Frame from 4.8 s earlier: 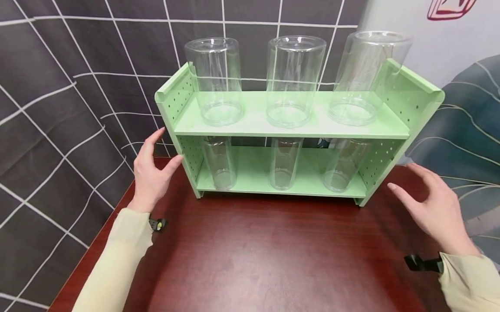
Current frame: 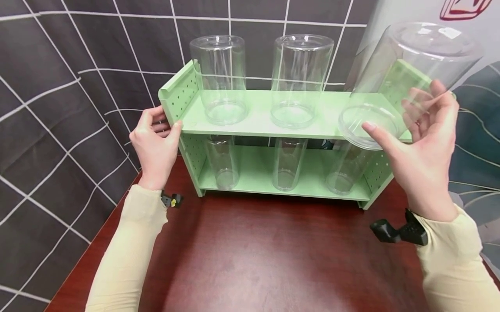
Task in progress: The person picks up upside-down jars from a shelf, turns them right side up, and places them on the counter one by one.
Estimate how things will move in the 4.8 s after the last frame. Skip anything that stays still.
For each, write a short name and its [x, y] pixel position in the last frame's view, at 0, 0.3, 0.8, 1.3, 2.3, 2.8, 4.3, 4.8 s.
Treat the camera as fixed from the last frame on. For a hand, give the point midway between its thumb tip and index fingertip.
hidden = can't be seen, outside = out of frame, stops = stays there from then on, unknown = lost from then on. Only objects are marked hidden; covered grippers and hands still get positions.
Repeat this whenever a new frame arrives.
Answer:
clear plastic jar with lid: [406, 82] [404, 94] [398, 117] [374, 148] [312, 195] [305, 206] [285, 225] [282, 226]
left hand: [174, 113] [174, 113] [174, 113] [175, 112] [175, 112] [179, 127] [281, 224] [275, 224]
right hand: [401, 105] [400, 116] [395, 140] [370, 174] [326, 203] [322, 207] [294, 220] [319, 201]

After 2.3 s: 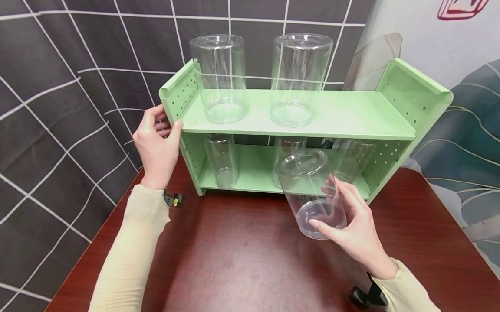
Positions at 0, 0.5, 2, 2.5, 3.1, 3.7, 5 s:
clear plastic jar with lid: [312, 193] [305, 204] [284, 223] [281, 224] [257, 210] [209, 188] [148, 161]
left hand: [175, 111] [180, 125] [281, 222] [275, 223] [252, 219] [210, 198] [154, 166]
right hand: [326, 201] [321, 205] [294, 218] [319, 199] [416, 155] [423, 125] [420, 127]

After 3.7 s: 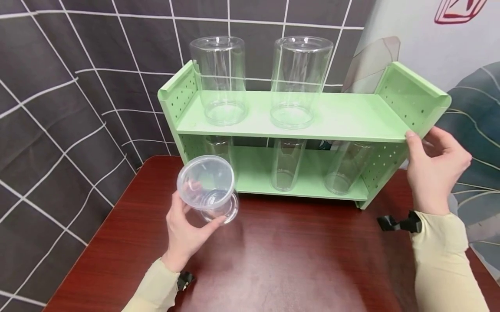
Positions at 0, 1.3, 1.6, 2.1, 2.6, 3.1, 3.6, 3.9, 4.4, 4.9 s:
clear plastic jar with lid: [209, 191] [148, 163] [155, 156] [161, 155] [165, 159] stops
left hand: [209, 200] [152, 168] [155, 162] [162, 160] [165, 164] [156, 160] [157, 147] [166, 146] [184, 145] [192, 143]

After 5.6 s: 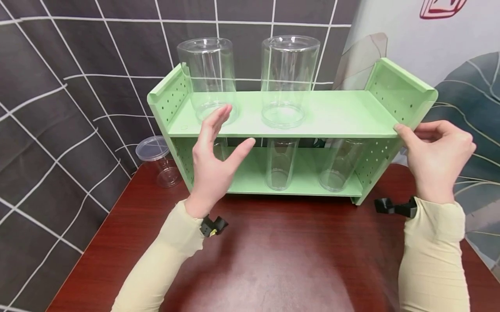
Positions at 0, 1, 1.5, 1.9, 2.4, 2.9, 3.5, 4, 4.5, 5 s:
clear plastic jar with lid: [287, 81] [287, 81] [287, 81] [288, 80] [282, 67] [285, 71] [288, 94] [290, 117] [281, 153] [276, 183]
left hand: [242, 123] [276, 100] [285, 91] [285, 93] [283, 83] [284, 89] [287, 111] [288, 132] [280, 166] [273, 193]

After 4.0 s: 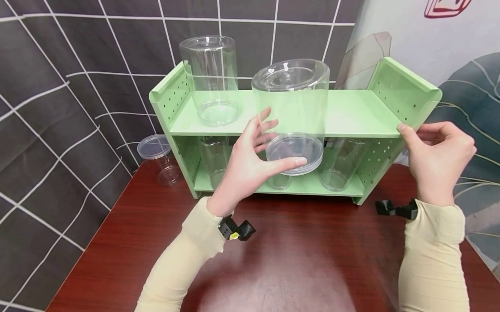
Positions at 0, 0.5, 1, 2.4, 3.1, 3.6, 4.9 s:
clear plastic jar with lid: [292, 116] [283, 152] [277, 182] [281, 206] [288, 213] [293, 217] [302, 210]
left hand: [290, 131] [282, 165] [275, 192] [273, 209] [283, 213] [286, 206] [182, 149]
right hand: [416, 125] [416, 125] [415, 124] [371, 156] [301, 213] [302, 215] [317, 208]

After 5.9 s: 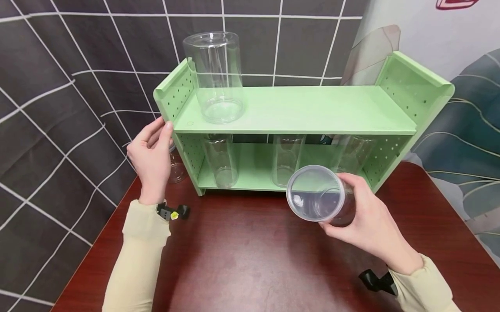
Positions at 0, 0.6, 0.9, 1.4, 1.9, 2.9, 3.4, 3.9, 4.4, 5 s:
clear plastic jar with lid: [322, 197] [358, 181] [386, 171] [419, 163] [450, 163] [431, 176] [417, 173] [412, 167] [415, 169] [417, 169]
right hand: [334, 200] [364, 188] [385, 180] [412, 174] [449, 174] [439, 182] [424, 177] [418, 170] [419, 173] [443, 168]

